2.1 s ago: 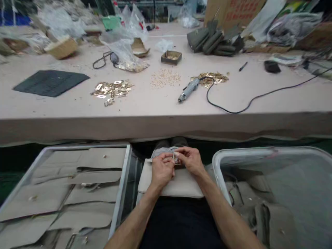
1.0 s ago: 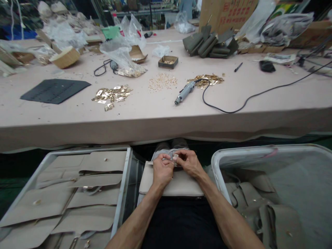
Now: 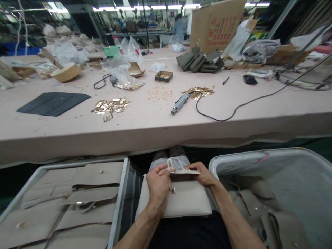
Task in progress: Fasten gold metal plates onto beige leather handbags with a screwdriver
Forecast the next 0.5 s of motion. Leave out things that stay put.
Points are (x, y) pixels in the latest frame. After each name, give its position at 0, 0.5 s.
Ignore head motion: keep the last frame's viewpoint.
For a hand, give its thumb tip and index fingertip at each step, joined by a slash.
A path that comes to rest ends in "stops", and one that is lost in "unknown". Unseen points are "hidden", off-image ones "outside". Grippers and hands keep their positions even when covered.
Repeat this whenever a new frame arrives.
left hand: (171, 167)/(168, 166) (175, 170)/(174, 169)
right hand: (186, 177)/(189, 180) (187, 163)/(183, 155)

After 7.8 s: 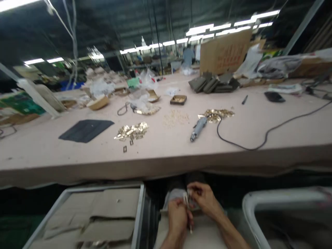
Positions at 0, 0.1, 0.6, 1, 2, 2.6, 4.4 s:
beige leather handbag: (189, 232) (194, 245) (195, 248) outside outside stops
gold metal plate: (186, 199) (187, 200) (189, 203) (189, 204) (188, 207) stops
right hand: (190, 195)/(187, 192) (192, 195)/(190, 191) (189, 196)/(188, 196) (188, 197)/(187, 198) (190, 201)/(187, 200) (189, 202)/(187, 201) unknown

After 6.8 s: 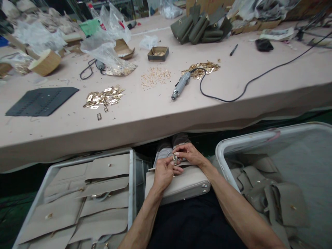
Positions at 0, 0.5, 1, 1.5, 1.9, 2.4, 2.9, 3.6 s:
beige leather handbag: (177, 183) (177, 183) (177, 183) (177, 184) (177, 183) (177, 183) (178, 180) (177, 169)
left hand: (179, 159)/(181, 160) (178, 160)/(179, 160) (175, 161)/(178, 161) (175, 161)/(177, 161) (175, 161)/(176, 160) (176, 161)/(176, 160) (177, 160)/(177, 161) (172, 158)/(173, 161)
right hand: (176, 155)/(173, 154) (175, 155)/(172, 155) (175, 157)/(171, 155) (176, 157)/(172, 155) (176, 158)/(172, 155) (174, 157)/(173, 155) (173, 157)/(172, 156) (180, 79)/(187, 80)

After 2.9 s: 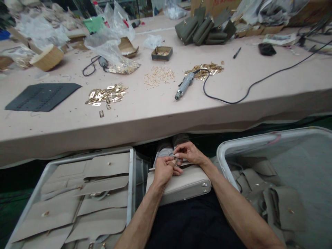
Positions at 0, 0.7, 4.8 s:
beige leather handbag: (178, 183) (178, 171) hidden
gray corded electric screwdriver: (185, 85) (185, 85) (191, 72)
right hand: (175, 159)/(173, 158) (184, 82)/(191, 83) (187, 64)/(191, 66)

